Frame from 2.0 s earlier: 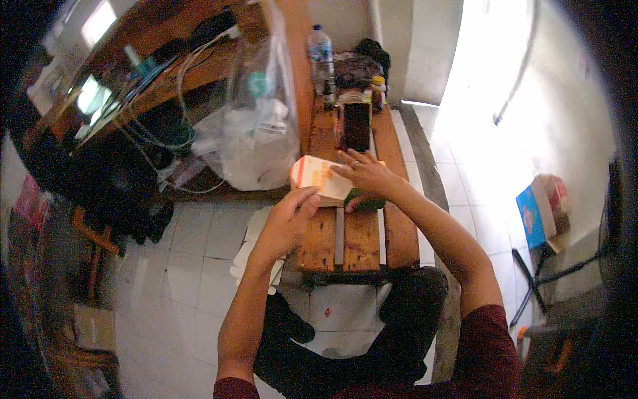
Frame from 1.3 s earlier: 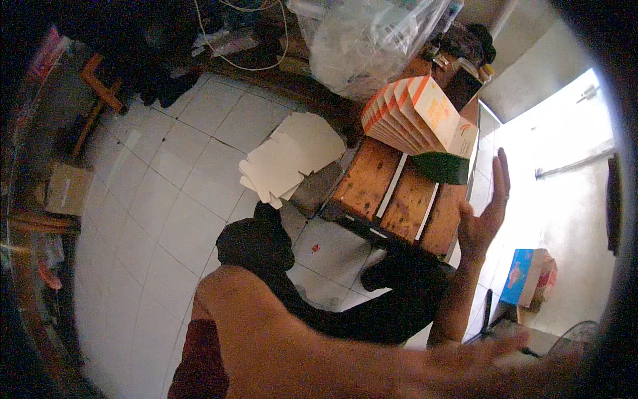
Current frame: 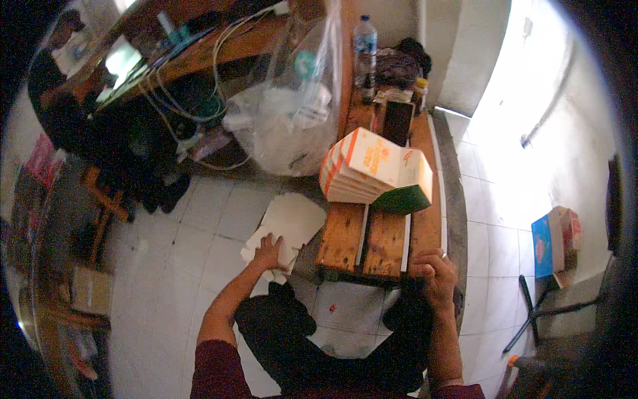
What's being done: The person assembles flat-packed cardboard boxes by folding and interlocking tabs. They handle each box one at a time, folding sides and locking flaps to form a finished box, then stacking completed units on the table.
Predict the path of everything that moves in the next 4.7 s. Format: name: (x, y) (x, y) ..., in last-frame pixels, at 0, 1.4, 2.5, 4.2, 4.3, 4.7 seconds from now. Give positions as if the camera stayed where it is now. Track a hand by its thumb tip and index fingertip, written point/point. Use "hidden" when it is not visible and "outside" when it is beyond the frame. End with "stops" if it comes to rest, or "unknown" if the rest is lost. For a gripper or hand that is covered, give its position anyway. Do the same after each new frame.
printed cardboard food box: (285, 229) (361, 207) (354, 234) (370, 249) (367, 249) (359, 240)
left hand: (285, 272)/(279, 239) (283, 201)/(271, 164) (341, 239)/(358, 212) (355, 244)/(360, 235) (354, 243)/(359, 235) (348, 237)/(349, 231)
right hand: (421, 263)/(420, 262) (416, 204)/(415, 182) (363, 246)/(365, 236) (376, 247)/(377, 241) (376, 246)/(378, 241) (366, 251)/(368, 239)

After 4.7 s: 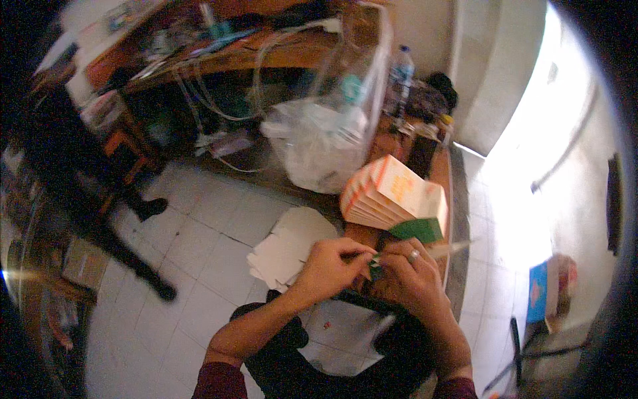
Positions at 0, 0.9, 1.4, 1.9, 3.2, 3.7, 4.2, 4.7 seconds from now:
printed cardboard food box: (377, 263) (383, 270) (380, 260) (397, 292) (377, 261) (375, 252) (374, 251) (363, 235)
left hand: (367, 259)/(368, 254) (371, 275)/(376, 267) (368, 283)/(376, 272) (362, 310)/(362, 301) (367, 264)/(365, 255) (375, 273)/(377, 264) (376, 276)/(380, 265) (369, 267)/(371, 254)
right hand: (382, 275)/(386, 263) (388, 281)/(392, 274) (385, 282)/(392, 280) (439, 252)/(442, 240) (402, 276)/(403, 273) (387, 280)/(392, 279) (387, 279)/(391, 278) (373, 285)/(375, 266)

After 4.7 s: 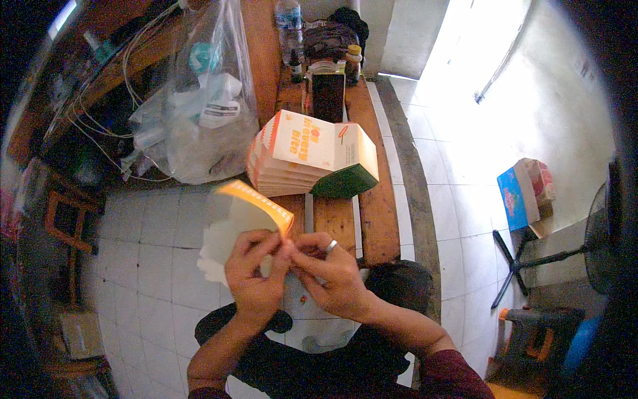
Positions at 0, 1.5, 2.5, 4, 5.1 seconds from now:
printed cardboard food box: (265, 217) (294, 248) (283, 257) (259, 247) (249, 221)
left hand: (287, 251)/(281, 236) (283, 262)/(277, 260) (286, 284)/(289, 279) (288, 273)/(284, 267) (266, 244)/(263, 234)
right hand: (301, 269)/(291, 250) (317, 266)/(312, 263) (308, 285)/(302, 288) (303, 267)/(299, 262) (312, 249)/(303, 238)

